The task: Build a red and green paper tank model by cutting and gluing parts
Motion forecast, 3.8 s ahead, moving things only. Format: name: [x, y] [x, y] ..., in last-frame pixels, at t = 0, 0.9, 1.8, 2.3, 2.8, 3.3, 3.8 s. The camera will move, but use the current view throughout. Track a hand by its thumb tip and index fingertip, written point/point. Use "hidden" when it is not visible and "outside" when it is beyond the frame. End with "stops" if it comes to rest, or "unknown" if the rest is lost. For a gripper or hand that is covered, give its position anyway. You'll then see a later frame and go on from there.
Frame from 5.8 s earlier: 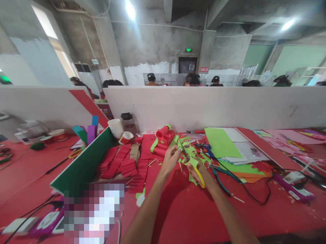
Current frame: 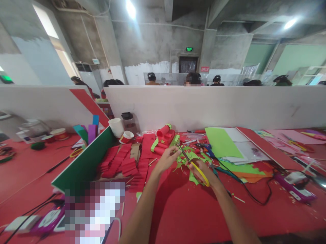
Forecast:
yellow-handled scissors: hidden [194, 166] [194, 167] [193, 166] [201, 170] [195, 171] [192, 179]
green paper sheet with round holes: [182, 160] [182, 162] [182, 163] [181, 162] [176, 164] [174, 174] [174, 174]
small green paper disc: hidden hidden hidden hidden [170, 144] [170, 145] [178, 149]
left hand: [182, 151]/[179, 155] [183, 150]/[179, 155] [182, 152]/[178, 157] [182, 152]/[178, 156] [173, 144]/[173, 146] [174, 146]/[170, 147] [180, 149]/[176, 149]

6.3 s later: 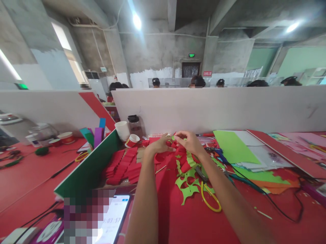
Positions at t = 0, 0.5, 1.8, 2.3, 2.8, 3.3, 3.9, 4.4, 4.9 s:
green paper sheet with round holes: [188, 182] [188, 182] [188, 182] [188, 182] [188, 182] [188, 182] [190, 187] [189, 182] [191, 190]
red and green paper tank: [179, 150] [179, 152] [179, 153] [180, 154] [177, 147] [171, 143] stops
left hand: [174, 151]/[175, 144] [174, 153]/[175, 145] [174, 154]/[176, 147] [173, 148]/[175, 145] [174, 134]/[173, 132] [171, 131]/[172, 129] [187, 177]/[182, 170] [176, 180]/[175, 176] [188, 179]/[184, 169]
right hand: [175, 138]/[173, 139] [175, 145]/[173, 146] [175, 148]/[172, 144] [177, 147]/[178, 147] [188, 134]/[188, 134] [194, 159]/[193, 161] [196, 175]/[195, 176] [203, 172]/[206, 175] [198, 174]/[199, 176]

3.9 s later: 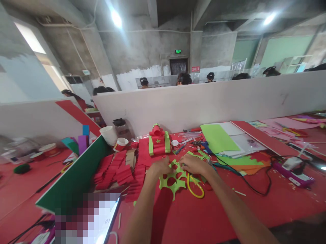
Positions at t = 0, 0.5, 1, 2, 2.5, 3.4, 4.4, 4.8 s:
green paper sheet with round holes: [173, 180] [171, 175] [173, 182] [169, 184] [165, 197] [166, 201] stops
left hand: [174, 171]/[170, 165] [164, 175]/[163, 172] [175, 172]/[172, 164] [179, 168]/[174, 169] [170, 179]/[171, 174] [165, 182]/[171, 177] [175, 187]/[176, 177] [176, 186]/[176, 177]
right hand: [182, 168]/[182, 169] [190, 164]/[192, 167] [185, 167]/[186, 169] [185, 153]/[186, 155] [176, 170]/[181, 174] [178, 172]/[177, 168] [182, 170]/[181, 171] [181, 161]/[181, 163]

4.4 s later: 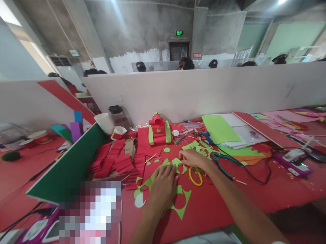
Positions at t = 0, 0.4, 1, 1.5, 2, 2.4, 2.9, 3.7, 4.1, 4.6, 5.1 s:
grey pen: hidden hidden [180, 139] [180, 139] [180, 139] hidden hidden [184, 138] [181, 136] [192, 142] [186, 154]
left hand: [176, 176]/[177, 168] [177, 176]/[177, 167] [180, 175]/[178, 169] [180, 176]/[178, 169] [180, 176]/[178, 168] [180, 176]/[178, 169] [180, 178]/[178, 170] [175, 172]/[177, 175] [175, 174]/[177, 174] [176, 174]/[178, 173] [176, 173]/[178, 172]
right hand: [183, 161]/[182, 161] [182, 152]/[182, 153] [206, 138]/[206, 138] [207, 140]/[208, 137] [206, 138]/[207, 134] [180, 141]/[177, 142] [174, 136]/[174, 138] [182, 130]/[183, 136] [177, 134]/[176, 137] [186, 142]/[188, 147] [181, 157]/[182, 158]

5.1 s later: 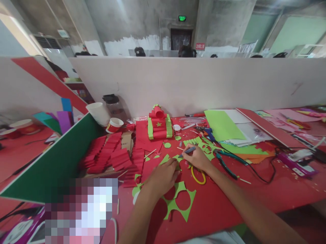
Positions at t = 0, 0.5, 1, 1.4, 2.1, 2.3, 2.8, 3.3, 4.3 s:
left hand: [178, 171]/[180, 169] [178, 171]/[180, 168] [179, 171]/[180, 168] [175, 169]/[177, 168] [168, 170]/[175, 164] stops

